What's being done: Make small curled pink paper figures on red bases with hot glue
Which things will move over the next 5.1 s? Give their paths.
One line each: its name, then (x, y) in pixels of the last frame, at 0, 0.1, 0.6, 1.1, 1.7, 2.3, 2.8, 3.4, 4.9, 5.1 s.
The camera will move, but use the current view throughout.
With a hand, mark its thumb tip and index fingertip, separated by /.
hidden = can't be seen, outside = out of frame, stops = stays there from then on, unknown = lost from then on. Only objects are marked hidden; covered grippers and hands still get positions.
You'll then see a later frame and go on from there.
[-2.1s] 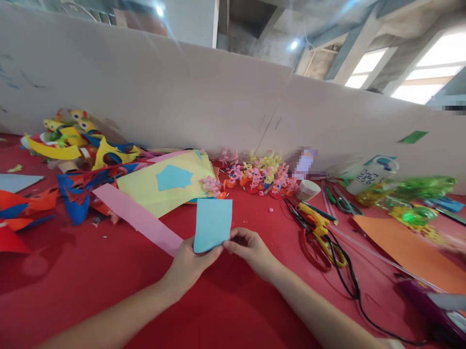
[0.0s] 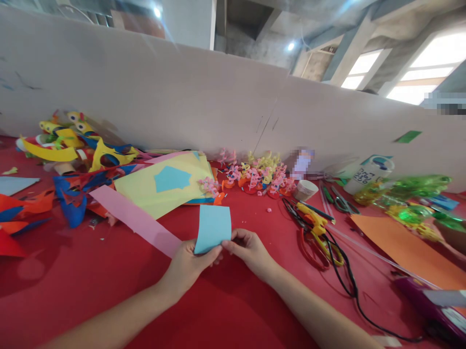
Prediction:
light blue paper square rolled into a thin tube: (214, 228) (214, 231) (217, 227) (216, 227) (218, 228) (220, 227) (221, 227) (223, 226) stops

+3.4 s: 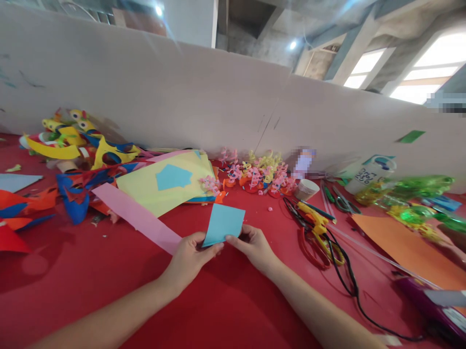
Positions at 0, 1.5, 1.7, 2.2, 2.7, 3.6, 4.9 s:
right hand: (226, 238)/(233, 243) (227, 237)/(232, 247) (227, 236)/(232, 247) (227, 237)/(228, 243) (228, 236)/(233, 247) (229, 236)/(231, 245) (231, 233)/(230, 234)

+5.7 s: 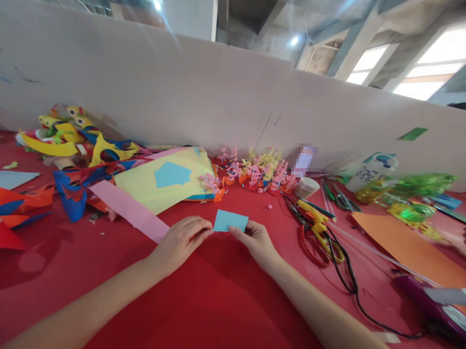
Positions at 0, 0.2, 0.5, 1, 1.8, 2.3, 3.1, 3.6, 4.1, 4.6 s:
light blue paper square rolled into a thin tube: (230, 222) (229, 225) (232, 220) (229, 223) (229, 224) (227, 228) (229, 226) (226, 232) (225, 233) (222, 234)
left hand: (211, 231)/(214, 233) (213, 232)/(209, 240) (211, 229)/(213, 227) (210, 233)/(212, 232) (212, 231)/(212, 234) (211, 231)/(211, 238) (214, 232)/(213, 239) (211, 232)/(208, 241) (212, 226)/(210, 230) (216, 229)/(218, 232)
right hand: (230, 229)/(231, 233) (228, 232)/(229, 233) (231, 226)/(233, 234) (229, 230)/(235, 240) (229, 231)/(226, 230) (228, 234)/(226, 235) (231, 230)/(232, 237) (226, 235)/(233, 243) (222, 240)/(229, 249) (219, 242)/(222, 253)

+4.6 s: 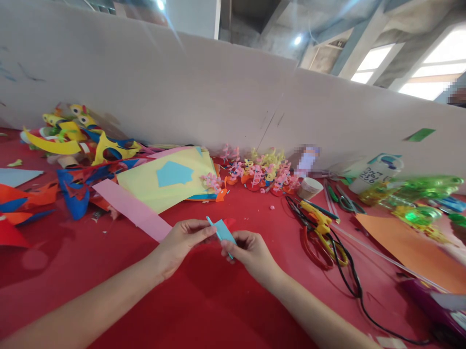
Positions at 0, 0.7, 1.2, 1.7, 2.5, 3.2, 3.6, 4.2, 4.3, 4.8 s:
light blue paper square rolled into a thin tube: (224, 235) (221, 244) (217, 247) (219, 244) (219, 243) (216, 238) stops
left hand: (218, 229)/(220, 232) (218, 230)/(219, 232) (218, 231)/(212, 238) (213, 223)/(215, 227) (216, 226)/(215, 226) (215, 225)/(213, 230) (217, 230)/(220, 232) (217, 231)/(215, 233) (217, 231)/(215, 233) (217, 231)/(221, 232)
right hand: (222, 242)/(224, 254) (216, 249)/(213, 257) (214, 251)/(206, 258) (218, 248)/(207, 254) (219, 247)/(210, 255) (220, 249)/(212, 255) (220, 244)/(211, 250) (220, 251)/(213, 262) (220, 250)/(213, 262) (218, 246)/(210, 254)

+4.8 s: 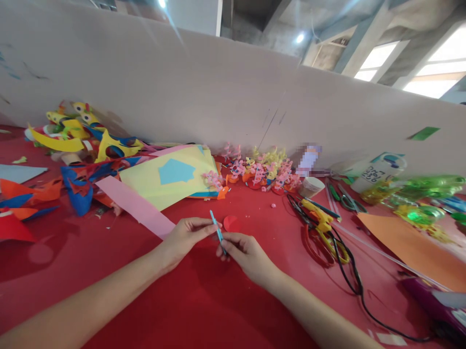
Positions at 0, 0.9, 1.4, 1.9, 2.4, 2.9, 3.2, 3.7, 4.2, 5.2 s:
light blue paper square rolled into a thin tube: (219, 234) (219, 226) (227, 228) (224, 224) (225, 226) (221, 231) (224, 224) (225, 226) (221, 226) (218, 233)
left hand: (218, 228)/(223, 228) (218, 228)/(218, 223) (221, 232)/(222, 229) (215, 226)/(217, 225) (215, 228)/(219, 226) (213, 224)/(206, 239) (212, 225)/(212, 224) (210, 224)/(212, 225) (219, 231)/(220, 229) (220, 227)/(219, 230)
right hand: (220, 242)/(212, 250) (233, 229)/(230, 229) (237, 227)/(235, 226) (236, 225)/(235, 227) (232, 231)/(229, 229) (233, 233)/(226, 233) (234, 228)/(230, 230) (233, 229)/(230, 229) (231, 232)/(228, 231) (314, 211)/(324, 221)

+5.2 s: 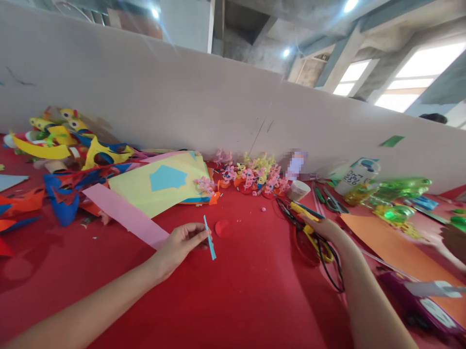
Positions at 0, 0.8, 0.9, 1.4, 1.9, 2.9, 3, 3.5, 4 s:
light blue paper square rolled into a thin tube: (210, 238) (200, 223) (199, 224) (201, 225) (203, 227) (202, 224) (202, 223) (203, 224) (200, 220)
yellow hot glue gun: (304, 215) (235, 222) (233, 225) (232, 227) (231, 228) (235, 231) (236, 230) stops
left hand: (212, 233)/(211, 236) (201, 220)/(201, 223) (201, 219)/(201, 223) (201, 221)/(203, 223) (203, 224)/(206, 224) (200, 222)/(202, 219) (200, 221)/(201, 218) (200, 221)/(202, 219) (198, 218)/(199, 215)
right hand: (302, 214)/(311, 223) (237, 236)/(240, 235) (234, 239)/(235, 237) (232, 240)/(235, 242) (231, 240)/(233, 240) (236, 242)/(236, 242) (237, 243)/(237, 242) (238, 240)/(238, 240) (240, 242)/(248, 249)

